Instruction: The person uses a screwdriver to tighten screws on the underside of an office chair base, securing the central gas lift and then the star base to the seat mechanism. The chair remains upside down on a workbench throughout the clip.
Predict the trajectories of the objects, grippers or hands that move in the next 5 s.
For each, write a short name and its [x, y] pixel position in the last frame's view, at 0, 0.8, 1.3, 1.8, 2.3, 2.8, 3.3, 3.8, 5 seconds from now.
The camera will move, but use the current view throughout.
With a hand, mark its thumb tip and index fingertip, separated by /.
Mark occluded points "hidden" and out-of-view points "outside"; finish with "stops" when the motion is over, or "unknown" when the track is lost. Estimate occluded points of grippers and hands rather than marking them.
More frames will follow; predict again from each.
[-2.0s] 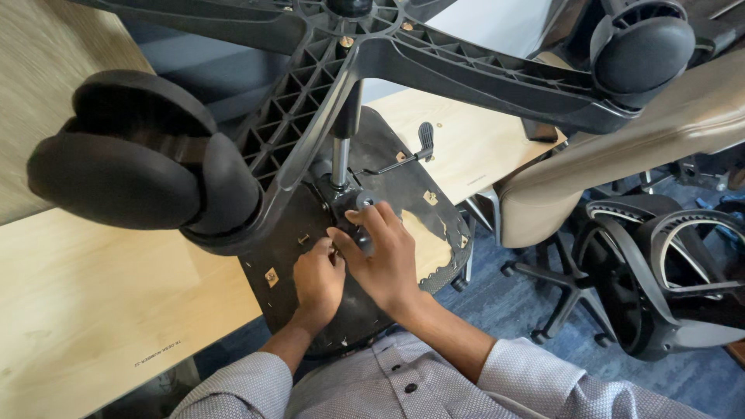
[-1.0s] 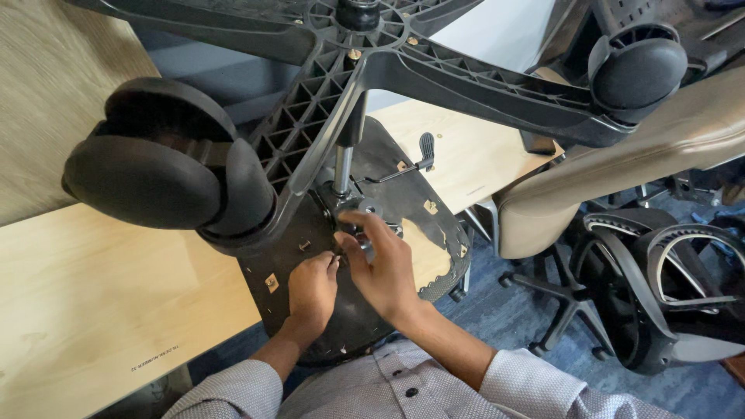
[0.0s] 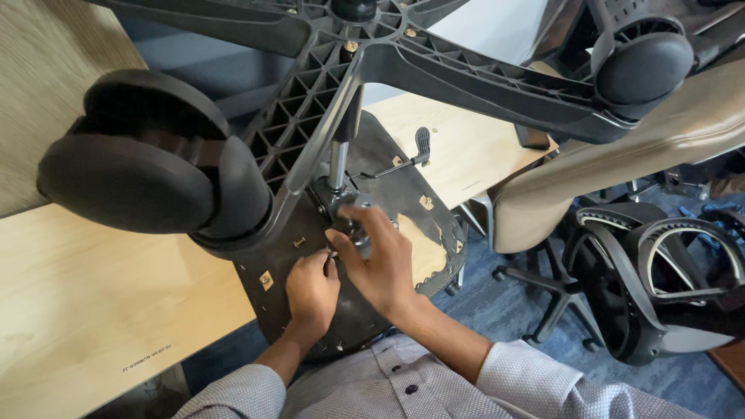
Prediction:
black-handled screwdriver: [355, 234] [351, 237] [348, 237] [352, 233] [349, 245] [350, 240] [352, 234] [402, 210] [443, 190]
left hand: [332, 260]/[328, 252] [333, 259]/[331, 253] [335, 261]/[333, 255] [336, 261]/[331, 256] [336, 260]/[332, 256] [335, 260]/[331, 260] [335, 259]/[331, 254] [378, 245]/[375, 237] [412, 220]/[411, 211]
right hand: [334, 236]/[345, 213] [330, 236]/[344, 220] [325, 235]/[336, 209] [329, 225]/[347, 209] [325, 235]/[337, 216] [334, 238]/[339, 215] [331, 227]/[343, 205] [418, 196]/[427, 178] [461, 173]/[472, 162]

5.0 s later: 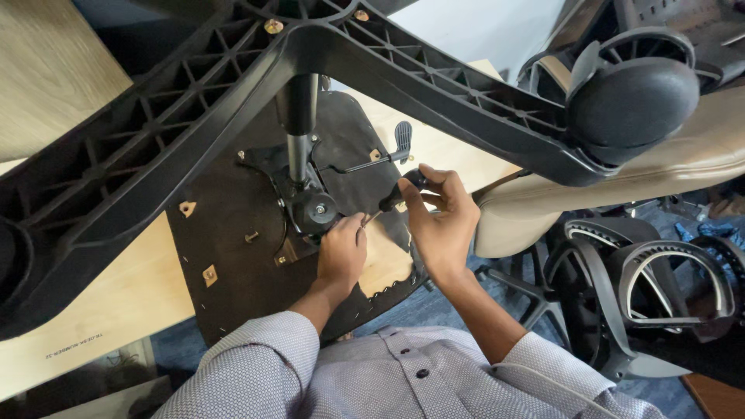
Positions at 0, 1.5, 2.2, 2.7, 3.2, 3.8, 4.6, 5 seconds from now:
black-handled screwdriver: [393, 198] [393, 204] [384, 198] [383, 195] [381, 194] [385, 201] [382, 204] [379, 204]
right hand: [405, 185]/[421, 173] [403, 181]/[421, 186] [396, 182]/[400, 174] [396, 176]/[405, 166] [393, 178]/[394, 165] [393, 180]/[407, 177] [386, 194]/[400, 180] [385, 195]/[395, 184]

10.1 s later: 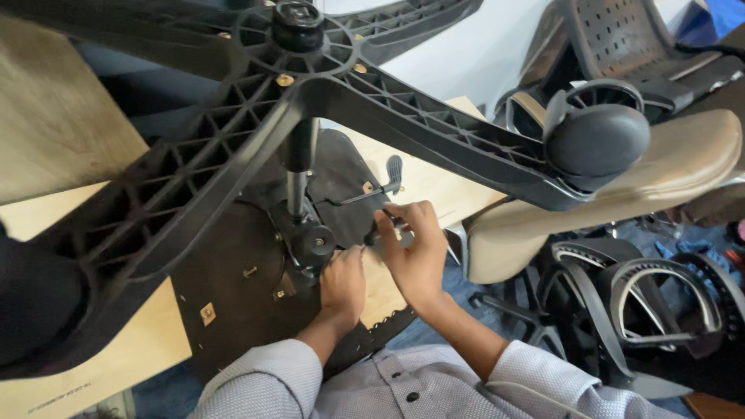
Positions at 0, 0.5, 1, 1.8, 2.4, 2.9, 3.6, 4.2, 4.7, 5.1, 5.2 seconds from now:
right hand: [382, 215]/[390, 206] [370, 219]/[378, 205] [372, 223]/[377, 207] [377, 217]/[381, 206] [371, 225]/[377, 207] [366, 222]/[381, 206] [378, 217]/[383, 207] [383, 213]/[387, 200] [376, 219]/[381, 203] [373, 212]/[382, 205] [372, 213]/[376, 200]

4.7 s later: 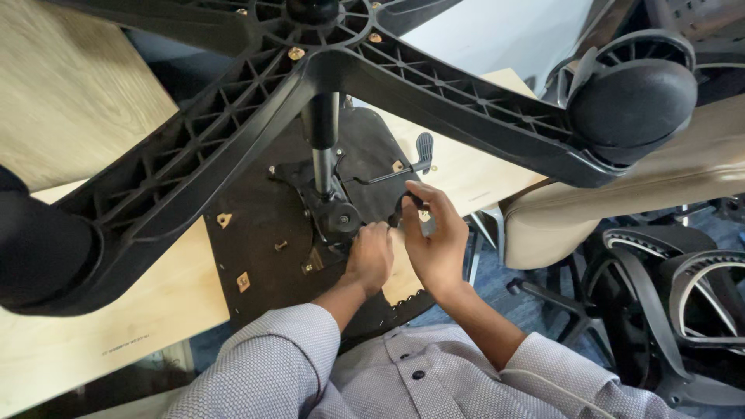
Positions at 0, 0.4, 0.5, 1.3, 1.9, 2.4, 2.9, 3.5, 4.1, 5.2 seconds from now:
black-handled screwdriver: [400, 211] [397, 212] [396, 210] [396, 206] [388, 209] [387, 209] [372, 208] [377, 213] [391, 207] [392, 222]
left hand: [390, 234]/[387, 234] [392, 248]/[391, 229] [393, 250]/[388, 225] [379, 269]/[376, 224] [310, 284]/[306, 262] [303, 288]/[299, 273] [291, 301]/[291, 290] [303, 282]/[295, 273] [303, 279]/[301, 277] [385, 257]/[378, 242]
right hand: [405, 200]/[411, 183] [403, 193]/[411, 186] [401, 194]/[405, 181] [398, 194]/[409, 177] [383, 195]/[399, 188] [395, 186]/[408, 184] [378, 183]/[389, 180] [368, 207]/[380, 195] [382, 198]/[395, 187] [397, 206]/[406, 193]

